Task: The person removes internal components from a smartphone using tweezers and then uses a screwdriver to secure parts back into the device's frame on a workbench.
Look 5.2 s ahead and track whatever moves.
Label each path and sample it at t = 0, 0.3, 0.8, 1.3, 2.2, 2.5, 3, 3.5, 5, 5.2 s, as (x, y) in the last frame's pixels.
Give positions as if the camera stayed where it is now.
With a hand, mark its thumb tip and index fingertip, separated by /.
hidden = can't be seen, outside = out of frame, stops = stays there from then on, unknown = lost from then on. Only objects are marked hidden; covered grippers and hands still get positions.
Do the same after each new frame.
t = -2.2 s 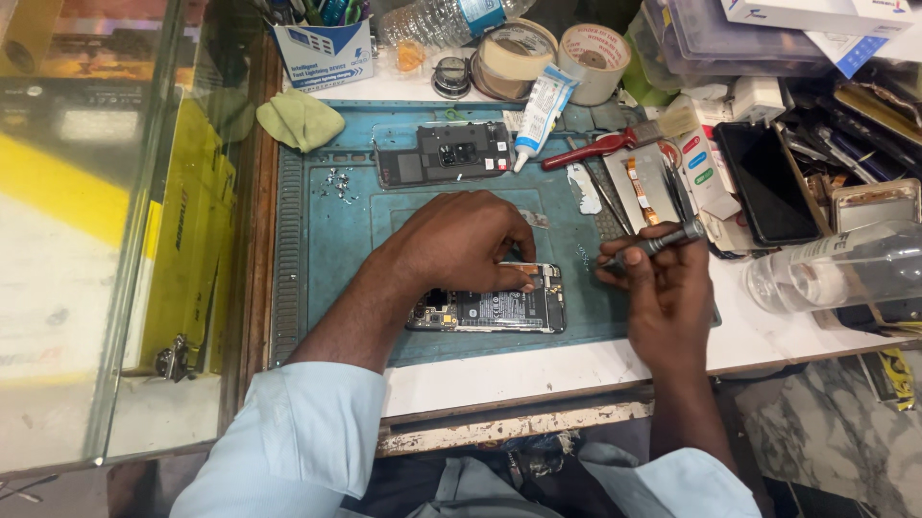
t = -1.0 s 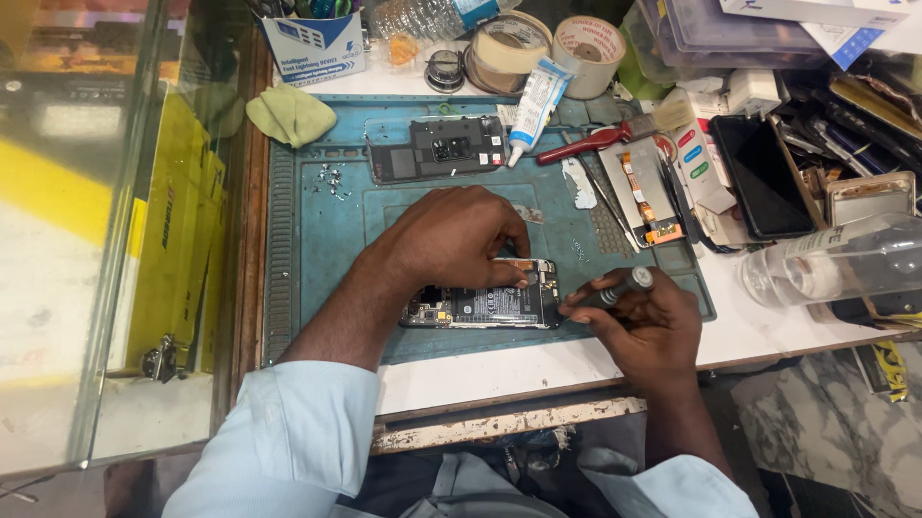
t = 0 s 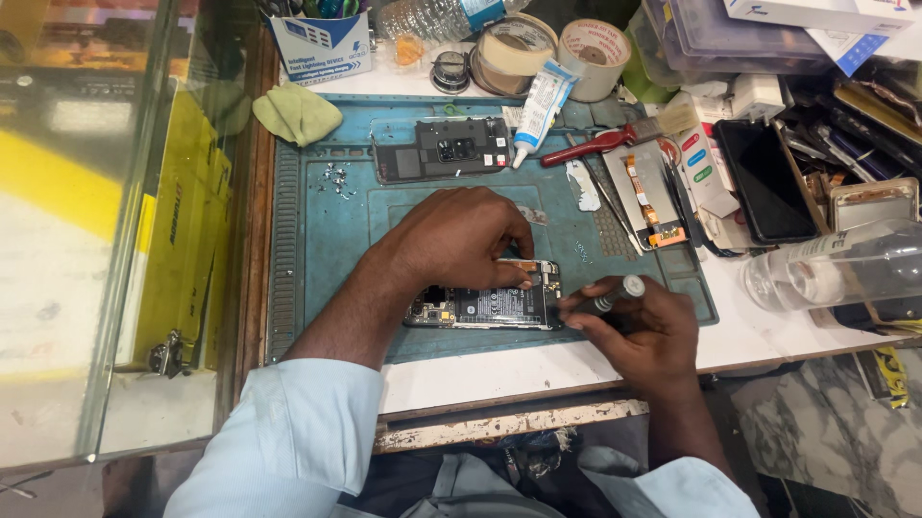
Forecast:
grey precision screwdriver: (606, 299) (608, 299) (607, 316) (609, 304) (608, 304) (606, 300) (608, 305) (608, 304) (652, 232) (652, 230)
right hand: (575, 318)/(588, 290) (584, 317)/(619, 254) (586, 329)/(634, 285) (610, 316)/(628, 267) (615, 304)/(626, 257) (608, 310)/(627, 261) (606, 311)/(624, 263) (612, 313)/(624, 272) (633, 231)/(645, 219) (634, 225)/(647, 219)

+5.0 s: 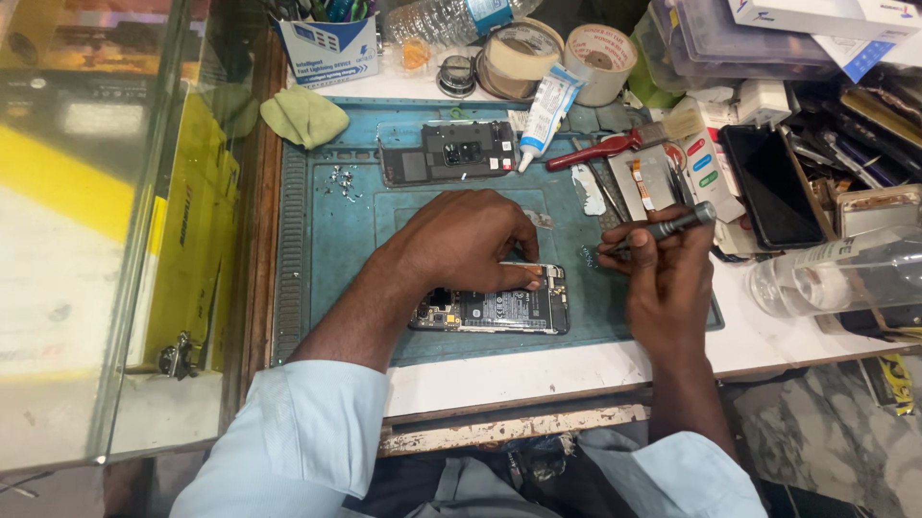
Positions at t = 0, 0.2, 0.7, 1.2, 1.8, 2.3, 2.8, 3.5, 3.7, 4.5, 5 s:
grey precision screwdriver: (658, 232) (658, 230) (705, 225) (667, 260) (638, 225) hidden hidden hidden hidden hidden hidden
small metal bracket plate: (539, 219) (539, 219) (539, 219) (539, 219) (539, 219) (539, 219) (543, 210) (534, 209) stops
left hand: (526, 286)/(525, 264) (524, 284)/(525, 262) (527, 279)/(525, 256) (531, 266)/(525, 248) (518, 189)/(512, 183) (469, 124)/(462, 119) (493, 201)/(489, 184) (514, 224)/(512, 195) (513, 211)/(512, 189) (512, 196)/(508, 191) (515, 208)/(512, 198)
right hand: (640, 230)/(652, 219) (641, 224)/(654, 218) (681, 223)/(704, 215) (653, 274)/(671, 240) (629, 235)/(644, 204) (577, 182)/(575, 167) (562, 223)/(562, 202) (550, 214)/(561, 199) (557, 207)/(558, 192) (553, 208)/(552, 192) (553, 214)/(558, 204)

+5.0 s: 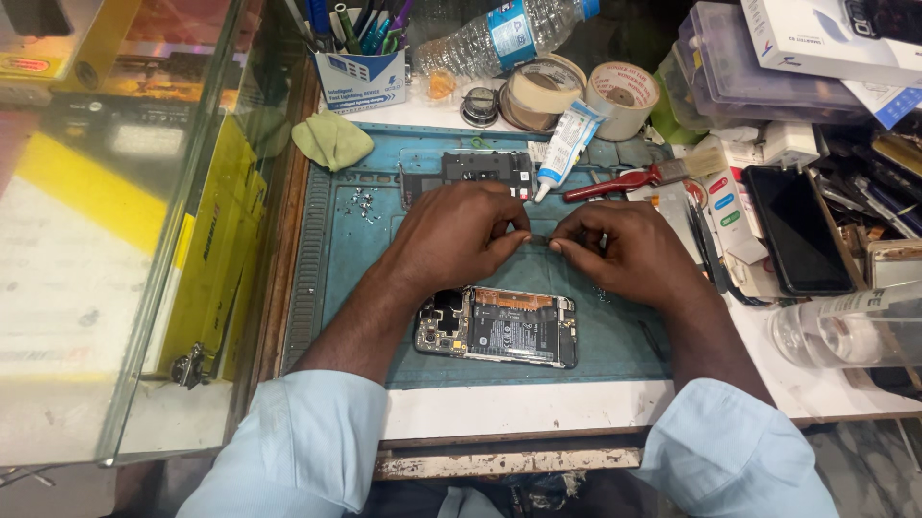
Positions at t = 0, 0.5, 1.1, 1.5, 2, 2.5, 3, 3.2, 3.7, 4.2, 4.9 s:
left hand: (519, 243)/(517, 234) (511, 240)/(515, 231) (515, 245)/(515, 236) (510, 244)/(516, 235) (521, 250)/(515, 239) (522, 245)/(522, 236) (514, 245)/(520, 235) (512, 241)/(520, 234) (526, 226)/(512, 222) (515, 221)/(520, 211) (506, 227)/(520, 217)
right hand: (557, 250)/(564, 241) (559, 247)/(563, 236) (557, 253)/(563, 237) (557, 252)/(564, 238) (556, 255)/(561, 244) (557, 261)/(561, 248) (558, 257)/(562, 245) (561, 255)/(564, 244) (564, 248)/(565, 238) (566, 238)/(564, 227) (569, 233)/(569, 221)

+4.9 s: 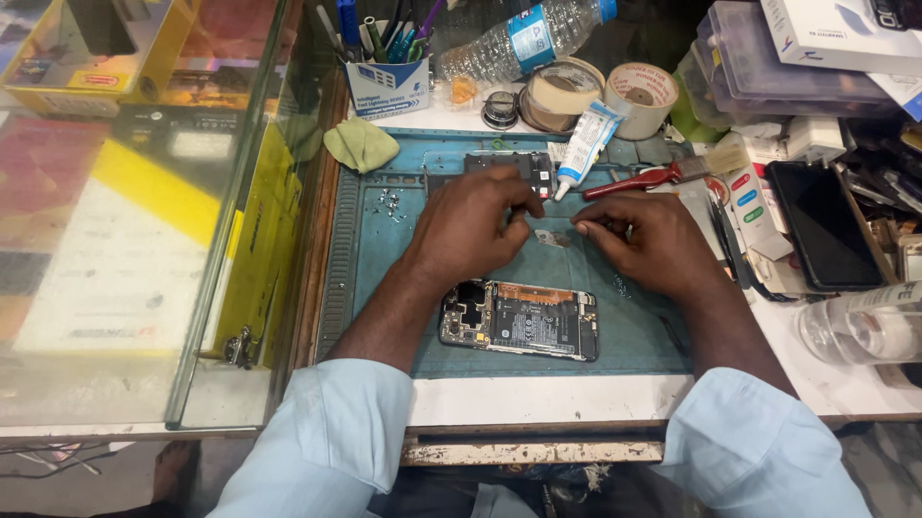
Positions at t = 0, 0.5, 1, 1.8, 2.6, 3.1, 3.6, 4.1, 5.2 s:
left hand: (519, 225)/(533, 215) (542, 241)/(538, 230) (391, 155)/(398, 141) (426, 174)/(417, 172) (402, 164)/(399, 168) (385, 120)/(383, 132) (401, 128)/(394, 132) (408, 123)/(402, 140) (453, 136)/(438, 150)
right hand: (581, 230)/(581, 218) (584, 232)/(586, 215) (586, 234)/(586, 220) (553, 246)/(540, 209) (553, 246)/(540, 213) (554, 246)/(542, 215) (557, 247)/(545, 223) (574, 227)/(565, 210) outside

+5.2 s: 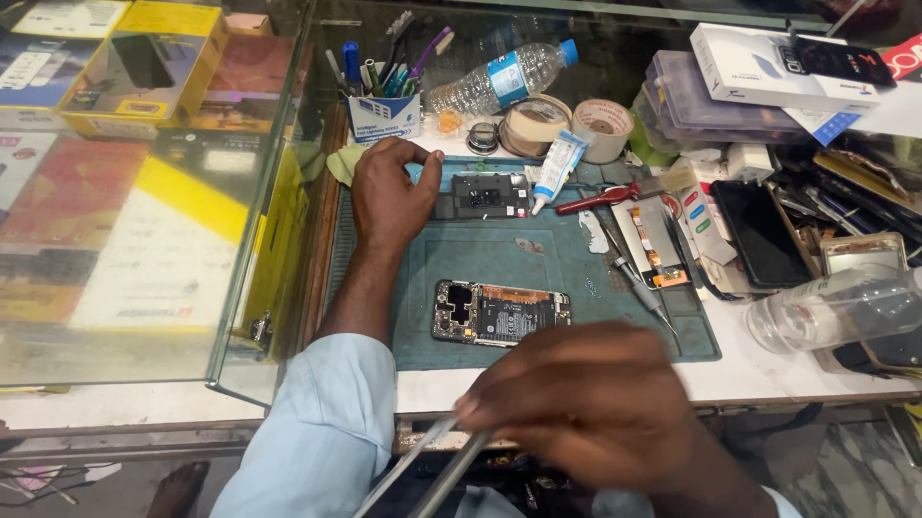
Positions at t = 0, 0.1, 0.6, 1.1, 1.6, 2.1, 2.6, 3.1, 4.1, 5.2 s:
silver phone midframe: (425, 482) (409, 457) (540, 240) (545, 236) (528, 260) (530, 265) (529, 267) (530, 270) (532, 269) (549, 238)
left hand: (437, 156)/(424, 168) (437, 156)/(425, 166) (446, 152)/(461, 168) (494, 206)/(494, 190) (505, 211)/(509, 206) (513, 214)/(511, 215) (515, 217)/(512, 219) (517, 218)/(515, 219) (520, 225)/(518, 222) (520, 224)/(531, 209)
right hand: (490, 435)/(474, 412) (528, 382)/(519, 359) (627, 254)/(626, 236) (620, 256)/(620, 237) (564, 250)/(569, 220) (542, 235)/(540, 218) (542, 238)/(544, 224) (543, 243)/(544, 224) (547, 239)/(548, 231) (561, 241)/(568, 233)

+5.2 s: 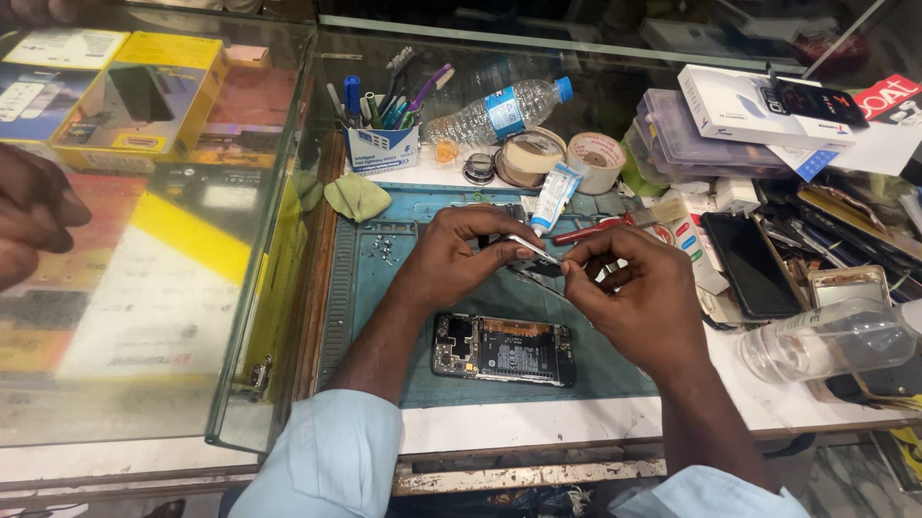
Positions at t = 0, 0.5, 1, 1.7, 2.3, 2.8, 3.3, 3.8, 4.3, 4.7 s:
left hand: (526, 256)/(537, 241) (534, 254)/(541, 243) (542, 262)/(543, 247) (539, 261)/(547, 243) (538, 256)/(543, 243) (537, 251)/(538, 241) (530, 239)/(526, 240) (532, 243)/(525, 243) (524, 229)/(518, 237) (529, 239)/(524, 241)
right hand: (568, 273)/(573, 265) (569, 271)/(573, 260) (564, 275)/(576, 259) (560, 274)/(568, 262) (561, 269)/(563, 255) (556, 264)/(559, 252) (556, 262)/(559, 247) (557, 263)/(560, 256) (552, 258)/(558, 250) (553, 269)/(559, 262)

